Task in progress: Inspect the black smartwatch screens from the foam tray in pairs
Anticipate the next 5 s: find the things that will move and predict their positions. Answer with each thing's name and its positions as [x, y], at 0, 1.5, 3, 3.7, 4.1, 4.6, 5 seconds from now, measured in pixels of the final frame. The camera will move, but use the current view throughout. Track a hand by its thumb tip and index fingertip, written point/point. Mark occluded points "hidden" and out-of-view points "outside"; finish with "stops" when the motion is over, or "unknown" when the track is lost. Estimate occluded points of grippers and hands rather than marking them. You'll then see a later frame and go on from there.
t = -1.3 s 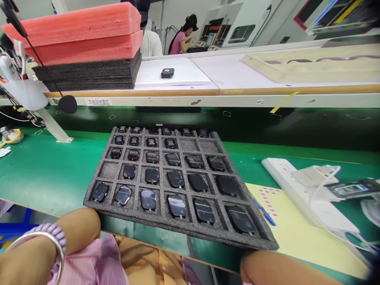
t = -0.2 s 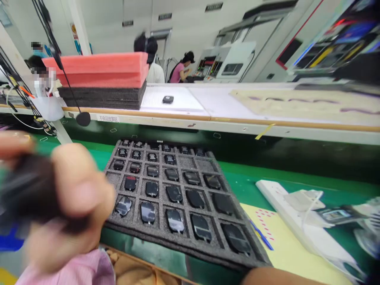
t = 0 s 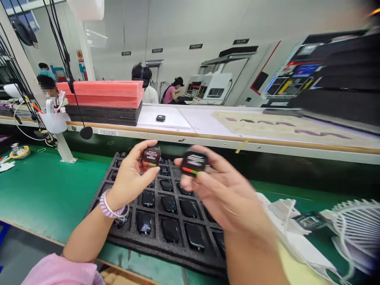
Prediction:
black smartwatch body: [151, 156] [164, 165] [166, 131] [160, 103] [151, 98] [162, 118] [164, 113]
black smartwatch body: [194, 162] [183, 166] [200, 116] [195, 118] [196, 117] [187, 126] [191, 126]
left hand: [160, 169]/[156, 143] [162, 170]/[166, 150] [162, 134]/[169, 114] [157, 112]/[161, 87] [154, 107]/[153, 83] [164, 103]/[163, 111] [172, 116]/[167, 103]
right hand: [193, 171]/[187, 151] [179, 168]/[179, 156] [211, 106]/[201, 105] [209, 111]/[195, 108] [209, 108]/[195, 106] [196, 111]/[183, 118] [200, 109]/[187, 118]

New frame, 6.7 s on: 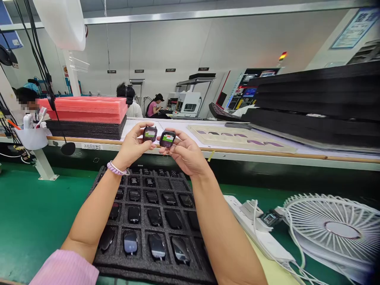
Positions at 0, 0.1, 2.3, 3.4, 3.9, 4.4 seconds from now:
black smartwatch body: [150, 134] [150, 135] [131, 123] [166, 181] stops
black smartwatch body: [167, 139] [167, 139] [193, 131] [186, 181] [181, 184] [175, 187]
black smartwatch body: hidden hidden hidden [102, 191] [102, 191] [112, 189]
left hand: [154, 143]/[153, 126] [154, 143]/[153, 127] [122, 122]/[128, 106] [170, 188]/[168, 178] [118, 180]/[115, 175] [105, 193]/[99, 191]
right hand: [169, 149]/[166, 130] [168, 148]/[166, 131] [213, 123]/[202, 122] [183, 186]/[180, 176] [166, 188]/[160, 181] [115, 195]/[118, 191]

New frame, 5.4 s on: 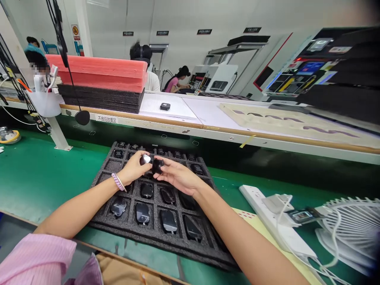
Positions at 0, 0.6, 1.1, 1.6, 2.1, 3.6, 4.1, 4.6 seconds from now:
right hand: [158, 168]/[154, 158] [161, 169]/[155, 157] [163, 168]/[156, 157] [163, 169]/[157, 159] [163, 170]/[155, 159] [164, 170]/[156, 160] [164, 165]/[157, 155] [165, 170]/[162, 156]

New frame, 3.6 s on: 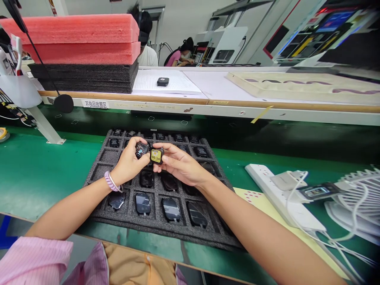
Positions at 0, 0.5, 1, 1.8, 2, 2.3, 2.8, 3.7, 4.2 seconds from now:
black smartwatch body: [142, 150] [141, 148] [148, 148] stops
black smartwatch body: [156, 156] [157, 152] [162, 150] stops
left hand: [148, 154]/[144, 144] [148, 149]/[144, 140] [150, 152]/[149, 138] [151, 154]/[149, 143] stops
right hand: [162, 158]/[153, 147] [162, 152]/[154, 142] [163, 157]/[160, 141] [163, 153]/[160, 143] stops

